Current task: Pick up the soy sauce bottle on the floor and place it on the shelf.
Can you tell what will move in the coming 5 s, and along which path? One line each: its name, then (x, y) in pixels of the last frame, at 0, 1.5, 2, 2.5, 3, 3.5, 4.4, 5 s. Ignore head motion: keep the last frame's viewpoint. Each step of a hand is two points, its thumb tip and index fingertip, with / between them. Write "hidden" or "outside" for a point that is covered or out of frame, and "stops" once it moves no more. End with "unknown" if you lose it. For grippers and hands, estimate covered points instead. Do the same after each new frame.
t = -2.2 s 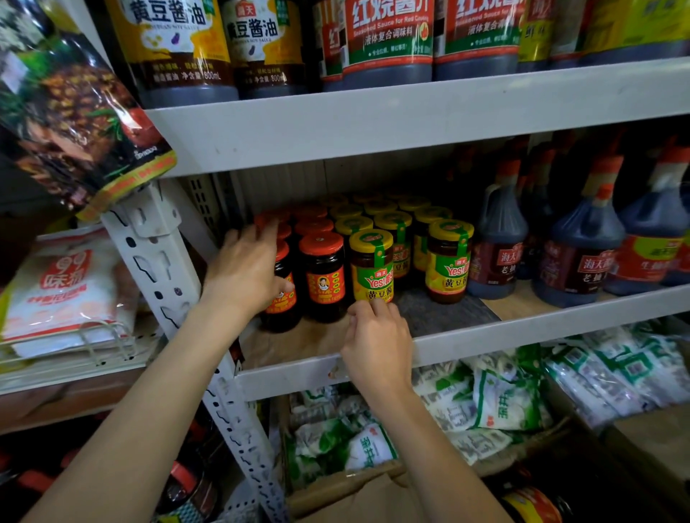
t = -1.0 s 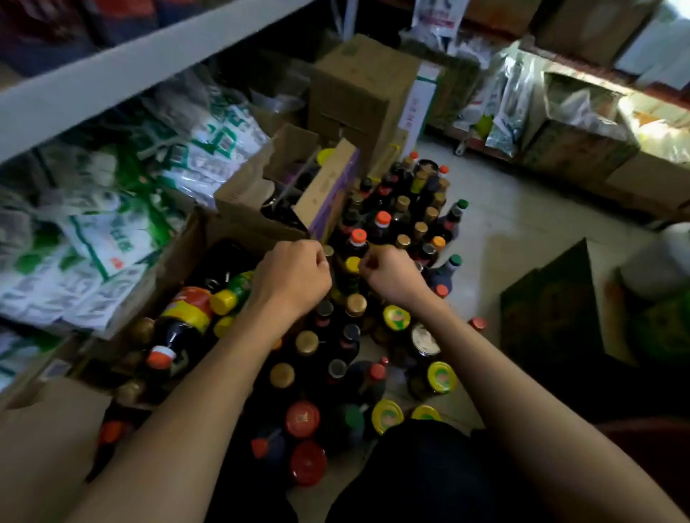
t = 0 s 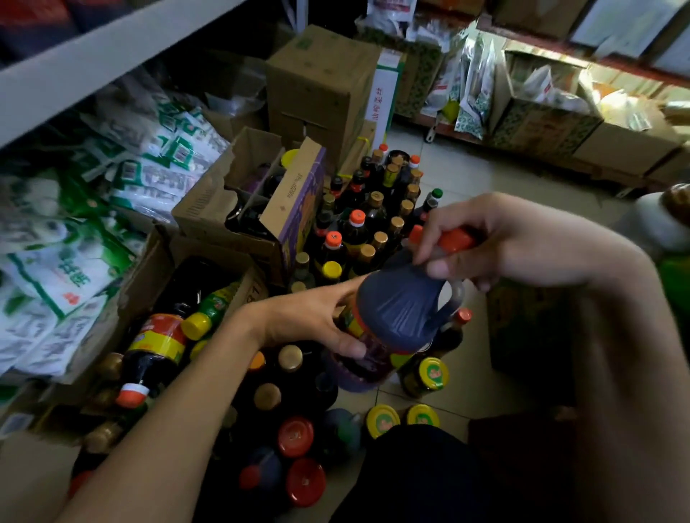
dark soy sauce bottle with red cap and maroon-yellow label: (390, 318) (155, 212) (175, 176) (114, 81) outside hidden hidden hidden
right hand: (424, 275)/(419, 266) (158, 110)/(175, 86) (144, 112)/(196, 63) outside outside unknown

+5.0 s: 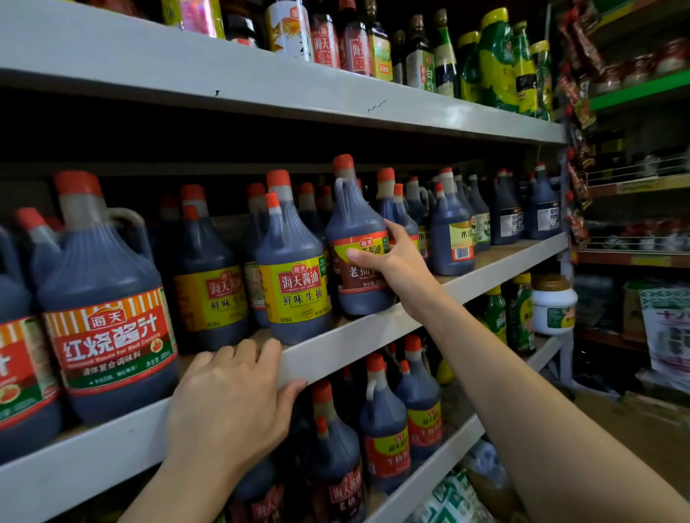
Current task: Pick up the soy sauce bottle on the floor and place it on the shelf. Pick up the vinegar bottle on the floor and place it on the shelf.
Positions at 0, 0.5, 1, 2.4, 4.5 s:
left hand: (297, 383)/(260, 380) (292, 385)/(258, 377) (286, 391)/(257, 375) outside outside
right hand: (344, 255)/(372, 223) (335, 264)/(364, 239) (345, 267)/(370, 259) outside outside

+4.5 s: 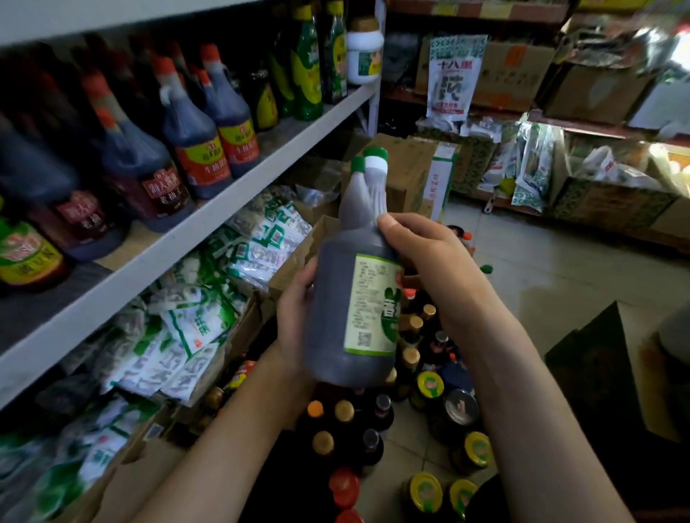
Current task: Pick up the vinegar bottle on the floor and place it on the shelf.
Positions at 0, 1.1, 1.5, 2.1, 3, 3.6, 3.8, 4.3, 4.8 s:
rice vinegar bottle with green cap and green label: (356, 291) (304, 162) outside hidden hidden outside outside outside outside
left hand: (336, 253)/(371, 252) (280, 171)/(305, 167) outside unknown
right hand: (381, 216)/(367, 219) (286, 185)/(325, 134) outside unknown

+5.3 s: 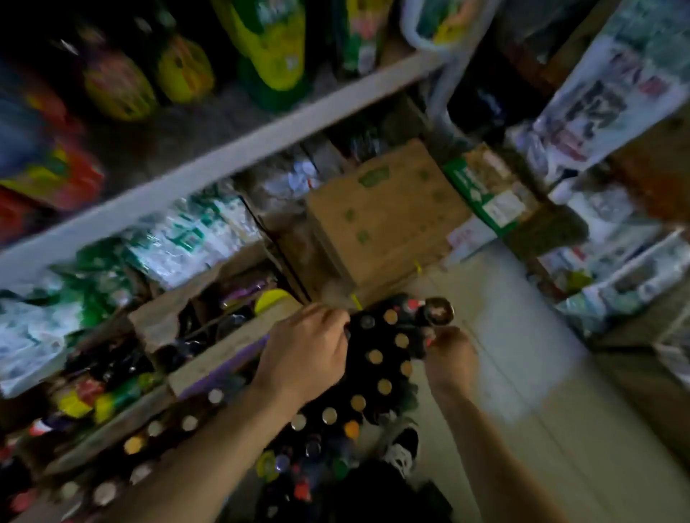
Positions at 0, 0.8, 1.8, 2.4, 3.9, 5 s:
left hand: (342, 328)/(341, 331) (394, 360)/(398, 352) (433, 282)/(456, 278) (528, 24)/outside (423, 21)/outside (384, 335)/(388, 325)
right hand: (435, 344)/(428, 342) (436, 340)/(440, 348) (468, 179)/(452, 227) outside outside (412, 308)/(419, 309)

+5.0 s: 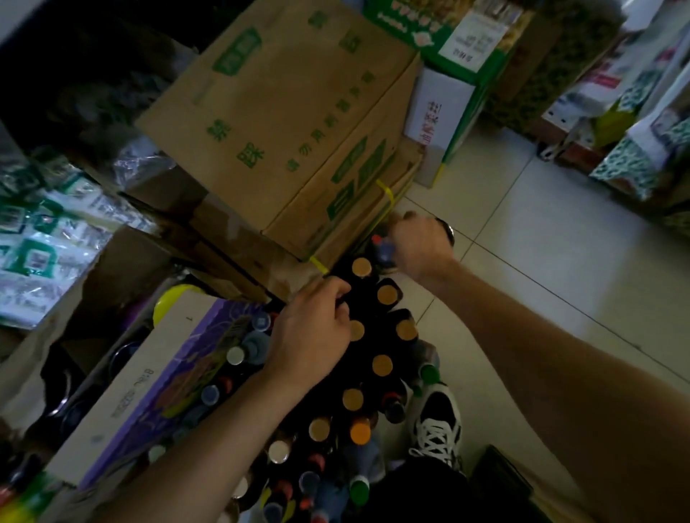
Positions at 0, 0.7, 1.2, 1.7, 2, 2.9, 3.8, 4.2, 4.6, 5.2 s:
aged vinegar bottle with red cap and yellow-orange label: (386, 250) (467, 244) (453, 258) (396, 261) hidden hidden hidden hidden hidden hidden
rice vinegar bottle with green cap and green label: (423, 363) (423, 363) (424, 363) (456, 357) (510, 259) hidden hidden hidden hidden hidden
left hand: (345, 297)/(348, 281) (449, 228)/(484, 243) (430, 240)/(468, 243) (392, 228)/(422, 231) unknown
right hand: (387, 244)/(398, 242) (546, 31)/(532, 34) (420, 395)/(411, 366) (474, 331)/(477, 326) (588, 144)/(599, 162) unknown

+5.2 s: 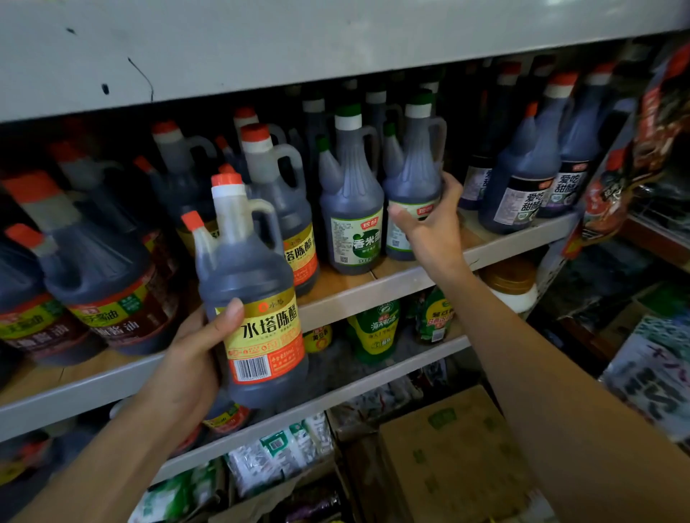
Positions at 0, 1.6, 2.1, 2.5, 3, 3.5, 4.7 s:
aged vinegar bottle with red cap and yellow-orange label: (252, 307) (175, 255) (220, 280) (146, 248) (186, 248) stops
left hand: (237, 313)/(264, 296) (198, 291)/(165, 231) (231, 317)/(195, 238) (145, 315)/(152, 271) (134, 318)/(139, 306) (177, 326)/(187, 317) (5, 384)/outside
right hand: (391, 211)/(437, 176) (160, 305)/(241, 253) unknown

